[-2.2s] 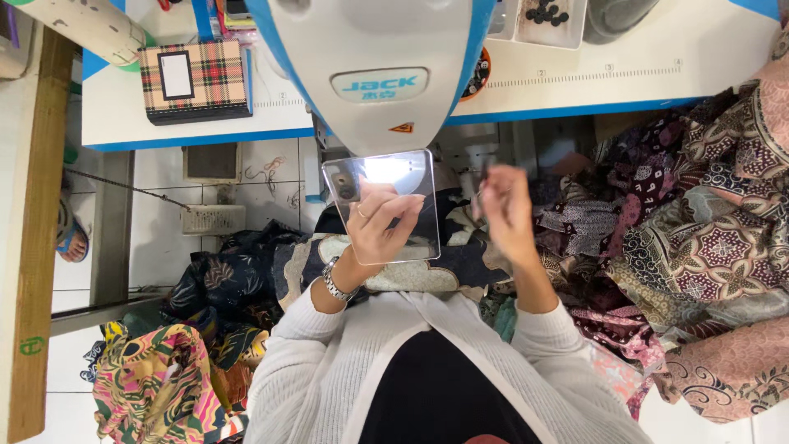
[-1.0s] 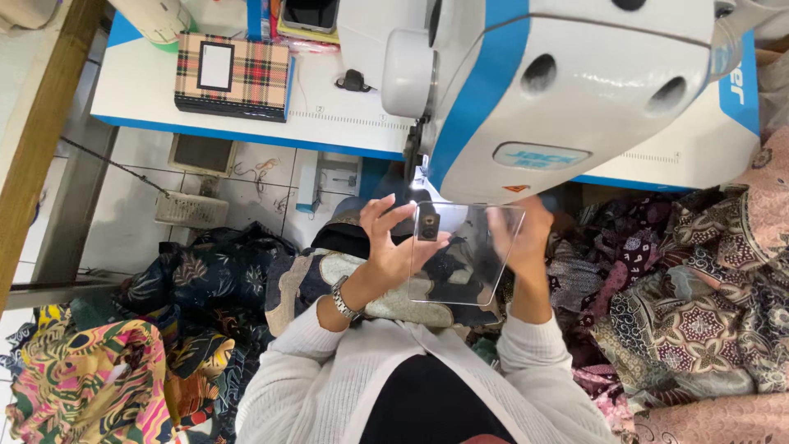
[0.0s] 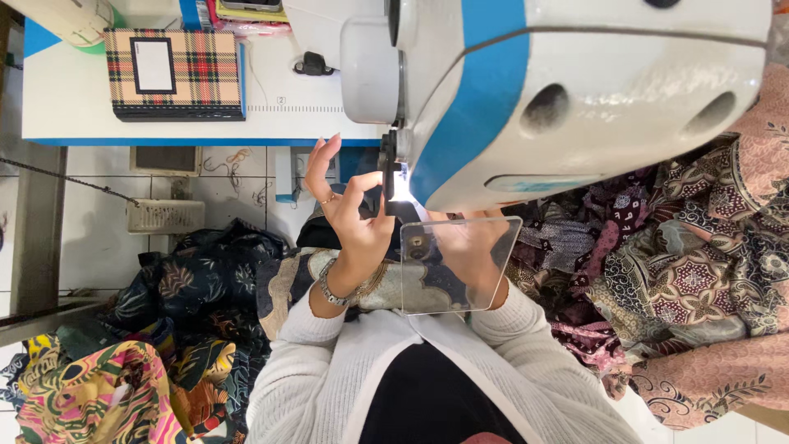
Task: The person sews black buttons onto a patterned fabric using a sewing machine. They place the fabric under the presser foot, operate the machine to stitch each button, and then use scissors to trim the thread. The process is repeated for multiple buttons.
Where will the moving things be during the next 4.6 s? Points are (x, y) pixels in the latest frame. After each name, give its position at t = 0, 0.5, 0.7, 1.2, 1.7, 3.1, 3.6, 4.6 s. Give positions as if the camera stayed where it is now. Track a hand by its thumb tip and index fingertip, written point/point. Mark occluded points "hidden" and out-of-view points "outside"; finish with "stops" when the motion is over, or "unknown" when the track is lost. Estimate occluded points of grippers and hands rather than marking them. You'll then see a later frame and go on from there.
navy, beige and cream patterned fabric: (382, 281) (382, 281) (382, 281) (382, 281) (382, 281) (382, 281) (382, 281) (359, 286)
left hand: (396, 187)/(385, 178) (407, 197)/(402, 184) (417, 196)/(409, 168) (413, 194)/(395, 160) (401, 184)/(381, 148) (406, 195)/(380, 126) (416, 178)/(411, 147) (340, 261)/(315, 266)
right hand: (429, 201)/(439, 194) (433, 210)/(435, 205) (430, 215)/(435, 215) (428, 203)/(432, 197) (429, 198)/(431, 195) (429, 191)/(432, 185) (447, 189)/(449, 191) (353, 296)/(347, 267)

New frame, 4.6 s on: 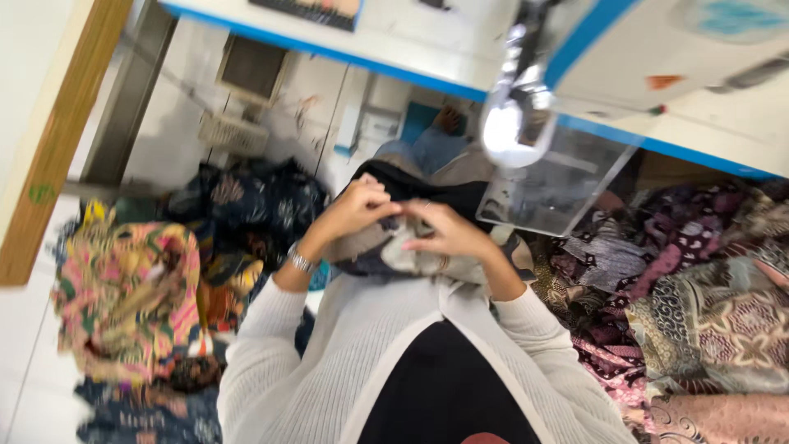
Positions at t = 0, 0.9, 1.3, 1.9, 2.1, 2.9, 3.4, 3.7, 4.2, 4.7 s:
navy, beige and cream patterned fabric: (407, 241) (492, 213) (491, 218) (503, 200) (505, 186) (501, 173) (501, 171) (513, 166) (518, 164) (505, 168)
left hand: (398, 210)/(374, 209) (481, 169)/(482, 159) (482, 169)/(483, 160) (488, 143)/(493, 134) (499, 100)/(501, 79) (494, 64)/(509, 48) (494, 61)/(499, 49) (468, 53)/(460, 37) (463, 49)/(454, 36) (430, 101)/(427, 73)
right hand: (406, 241)/(405, 215) (534, 168)/(553, 129) (534, 177)/(552, 131) (549, 163)/(555, 124) (568, 121)/(577, 92) (588, 78)/(575, 73) (587, 76)/(577, 71) (627, 62)/(648, 37) (612, 39)/outside (682, 56)/(701, 35)

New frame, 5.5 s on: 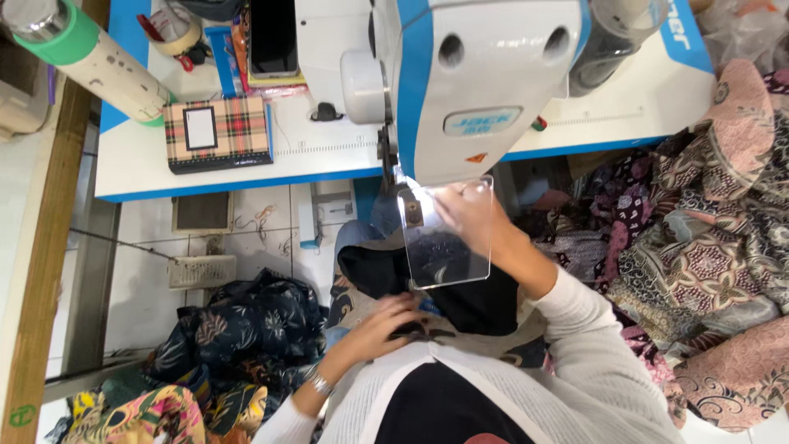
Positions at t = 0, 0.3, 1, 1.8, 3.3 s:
navy, beige and cream patterned fabric: (438, 302) (425, 307) (422, 290) (448, 260) (439, 251)
left hand: (411, 341)/(421, 309) (339, 331)/(349, 298) (279, 250)/(289, 244) (397, 241)/(383, 235) (378, 158)/(375, 129)
right hand: (434, 200)/(432, 191) (434, 190)/(436, 170) (423, 190)/(427, 161) (477, 227)/(465, 209) (480, 172)/(467, 160)

